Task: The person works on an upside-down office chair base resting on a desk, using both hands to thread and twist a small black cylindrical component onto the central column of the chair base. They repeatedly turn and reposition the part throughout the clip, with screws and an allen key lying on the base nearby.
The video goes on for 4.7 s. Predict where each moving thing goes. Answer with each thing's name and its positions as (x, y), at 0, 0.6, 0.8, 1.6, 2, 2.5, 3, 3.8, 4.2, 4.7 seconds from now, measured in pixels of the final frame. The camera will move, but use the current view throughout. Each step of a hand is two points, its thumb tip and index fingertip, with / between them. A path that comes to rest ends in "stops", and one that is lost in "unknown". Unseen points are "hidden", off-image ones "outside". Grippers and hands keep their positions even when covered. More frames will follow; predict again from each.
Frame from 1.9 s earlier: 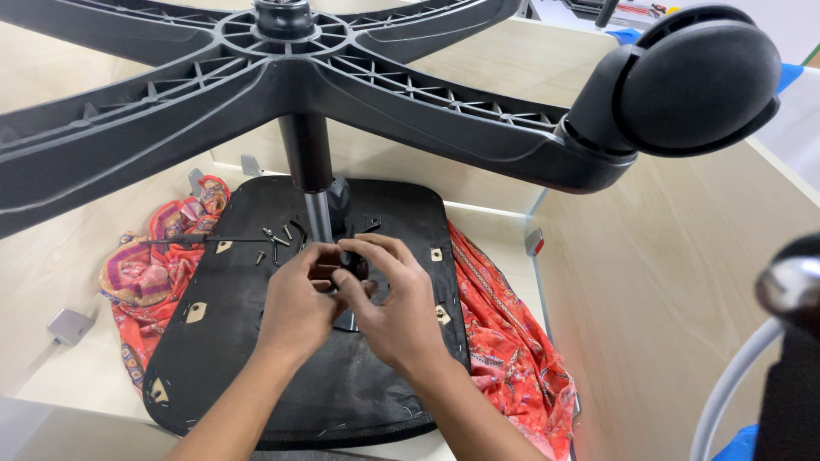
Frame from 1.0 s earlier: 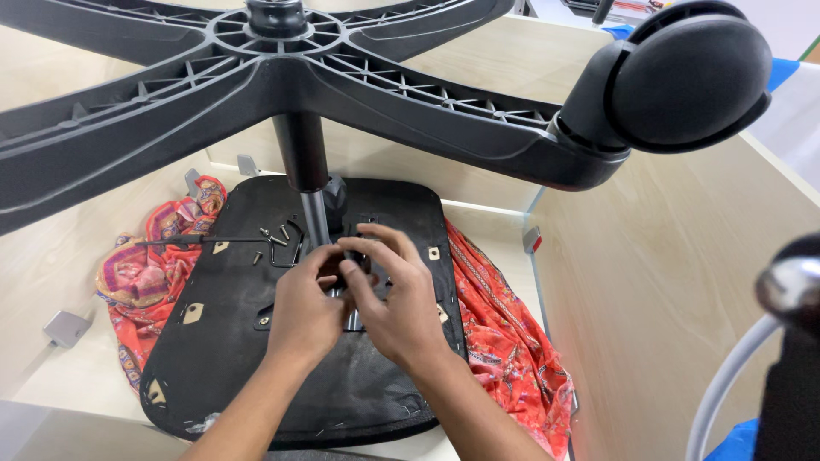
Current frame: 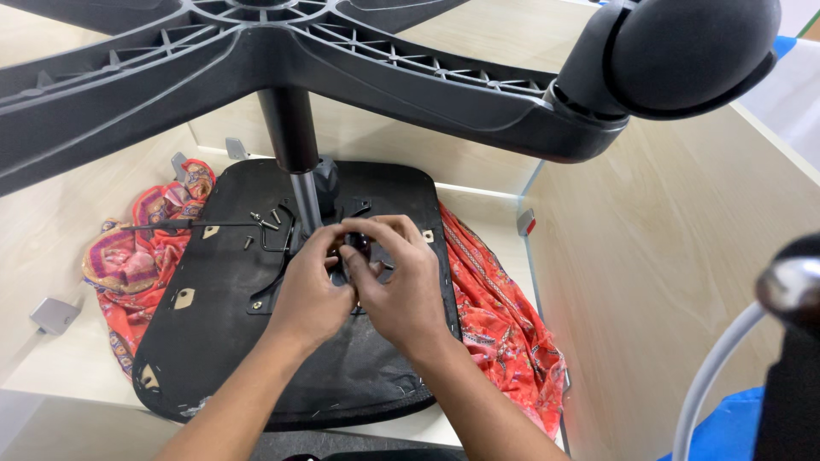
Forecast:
left hand: (374, 265)/(360, 229) (357, 275)/(344, 251) (368, 270)/(362, 228) (379, 260)/(358, 229) (376, 264)/(364, 228) (368, 261)/(362, 224) (361, 266)/(355, 234) (364, 258)/(357, 216) (360, 262)/(352, 219) (368, 254)/(363, 217)
right hand: (351, 256)/(352, 226) (349, 255)/(352, 223) (357, 252)/(359, 221) (357, 256)/(361, 226) (358, 253)/(361, 226) (353, 250)/(348, 215) (362, 248)/(352, 219) (345, 249)/(341, 215) (346, 248)/(343, 212) (358, 237)/(360, 206)

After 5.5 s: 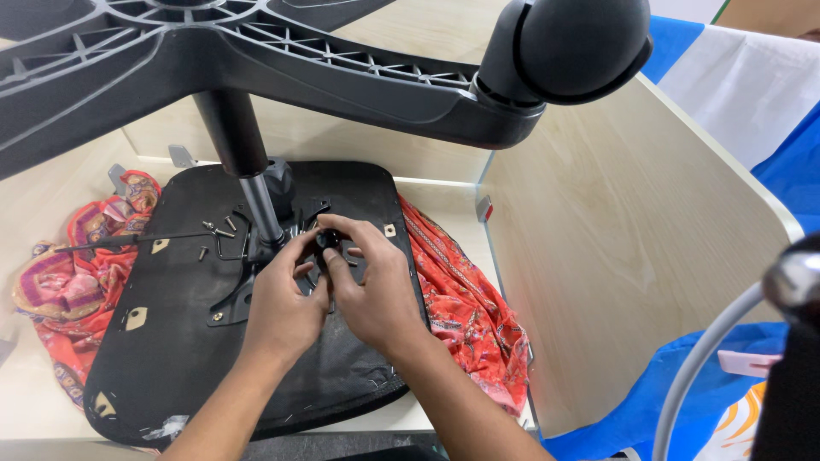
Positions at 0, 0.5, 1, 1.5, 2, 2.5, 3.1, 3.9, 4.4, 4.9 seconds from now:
black-handled screwdriver: (327, 243) (338, 244) (336, 256) (337, 259) (346, 249) (343, 249) (351, 257) (336, 250) (313, 254) (302, 245)
left hand: (336, 261)/(328, 225) (343, 263)/(333, 227) (342, 275)/(321, 250) (345, 271)/(331, 243) (352, 265)/(344, 234) (354, 263)/(342, 225) (356, 282)/(338, 251) (338, 275)/(325, 236) (321, 271)/(303, 243) (317, 268)/(304, 229)
right hand: (326, 252)/(322, 220) (334, 250)/(333, 220) (326, 273)/(330, 238) (328, 268)/(325, 237) (344, 259)/(341, 221) (351, 257)/(345, 221) (343, 273)/(348, 242) (326, 257)/(330, 227) (304, 264)/(307, 236) (301, 254)/(298, 218)

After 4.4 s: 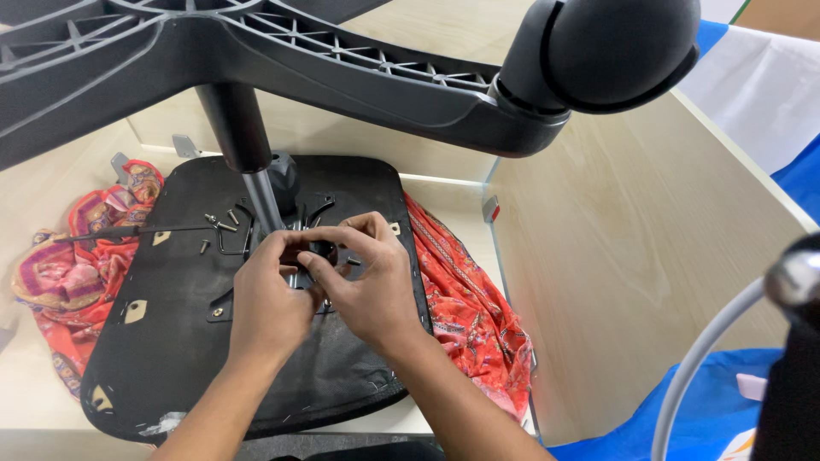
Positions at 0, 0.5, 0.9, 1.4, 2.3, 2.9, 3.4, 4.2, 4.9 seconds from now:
black-handled screwdriver: (322, 254) (311, 244) (310, 247) (320, 245) (320, 244) (333, 252) (343, 243) (346, 252) (338, 243)
left hand: (329, 271)/(312, 242) (325, 268)/(313, 229) (330, 266)/(302, 240) (336, 274)/(315, 222) (333, 263)/(319, 233) (339, 269)/(316, 248) (345, 265)/(325, 241) (356, 268)/(328, 248) (346, 265)/(332, 232)
right hand: (313, 264)/(316, 235) (310, 254)/(308, 218) (300, 263)/(299, 223) (322, 253)/(317, 221) (322, 255)/(322, 217) (321, 266)/(326, 236) (338, 253)/(341, 221) (338, 262)/(342, 237) (345, 252)/(343, 214)

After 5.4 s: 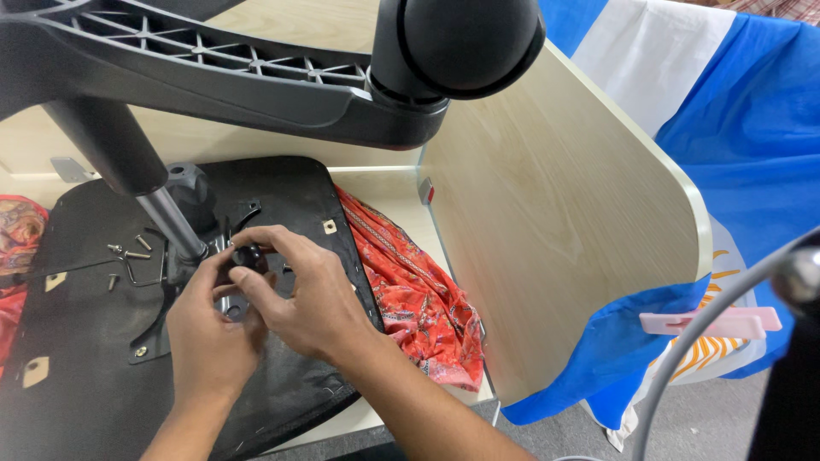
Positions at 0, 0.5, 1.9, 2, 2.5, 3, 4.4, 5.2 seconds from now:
black-handled screwdriver: (247, 260) (251, 257) (243, 266) (243, 265) (246, 268) (250, 267) (264, 247) (261, 259)
left hand: (271, 289)/(245, 249) (265, 283)/(241, 249) (262, 281)/(245, 243) (261, 284)/(244, 248) (267, 290)/(243, 256) (270, 282)/(247, 242) (265, 271)/(242, 222) (274, 273)/(239, 247)
right hand: (243, 276)/(244, 245) (252, 267)/(246, 237) (243, 278)/(237, 238) (243, 276)/(233, 249) (239, 284)/(238, 246) (254, 279)/(245, 244) (267, 256)/(260, 226) (242, 271)/(247, 235)

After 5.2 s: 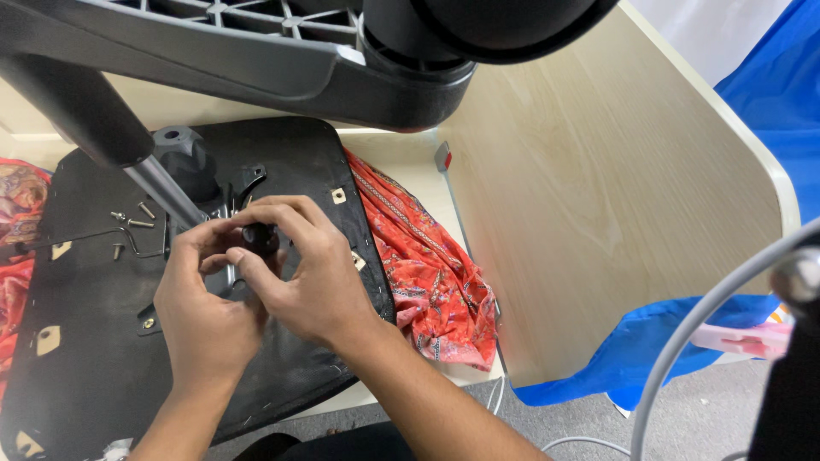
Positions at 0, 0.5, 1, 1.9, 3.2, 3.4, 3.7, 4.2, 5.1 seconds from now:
black-handled screwdriver: (259, 239) (243, 241) (241, 244) (241, 252) (262, 233) (276, 248) (264, 235) (239, 240) (223, 241)
left hand: (275, 253)/(235, 224) (269, 257)/(231, 232) (261, 266)/(225, 219) (267, 264)/(227, 248) (276, 255)/(253, 215) (288, 260)/(249, 233) (282, 265)/(243, 207) (268, 253)/(223, 211) (244, 262)/(219, 213)
right hand: (237, 254)/(241, 214) (235, 256)/(240, 220) (234, 265)/(226, 215) (211, 257)/(217, 234) (270, 246)/(249, 205) (261, 264)/(257, 226) (269, 258)/(263, 213) (228, 256)/(220, 224) (223, 251)/(209, 214)

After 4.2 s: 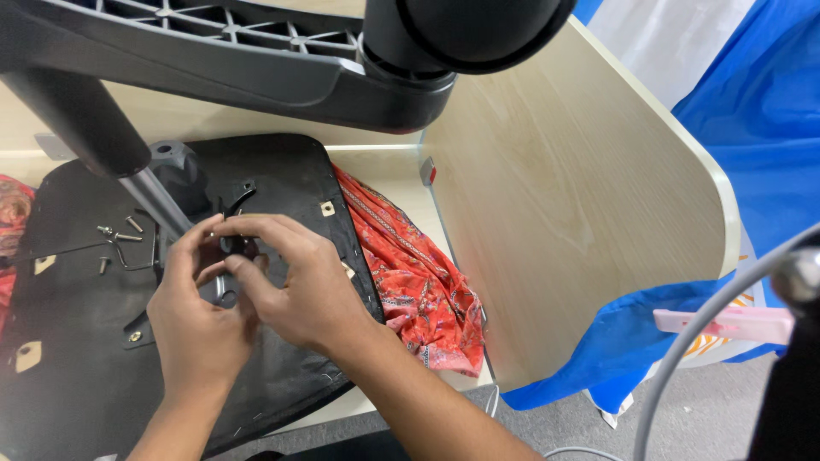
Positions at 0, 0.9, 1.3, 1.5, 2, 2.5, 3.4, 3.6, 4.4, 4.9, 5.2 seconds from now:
black-handled screwdriver: (236, 246) (220, 248) (214, 250) (216, 255) (212, 255) (225, 254) (235, 250) (247, 259) (243, 249) (237, 247) (235, 259)
left hand: (263, 260)/(221, 220) (239, 268)/(216, 222) (244, 273)/(222, 232) (241, 279)/(214, 254) (237, 277)/(208, 243) (245, 276)/(224, 241) (252, 267)/(229, 223) (263, 270)/(227, 236) (261, 263)/(227, 229) (251, 271)/(225, 232) (259, 279)/(225, 232)
right hand: (226, 260)/(219, 230) (221, 256)/(209, 222) (209, 265)/(192, 218) (201, 285)/(193, 233) (216, 274)/(198, 234) (220, 268)/(205, 232) (234, 260)/(226, 220) (235, 282)/(233, 243) (248, 259)/(234, 228) (244, 258)/(232, 219) (221, 277)/(215, 239)

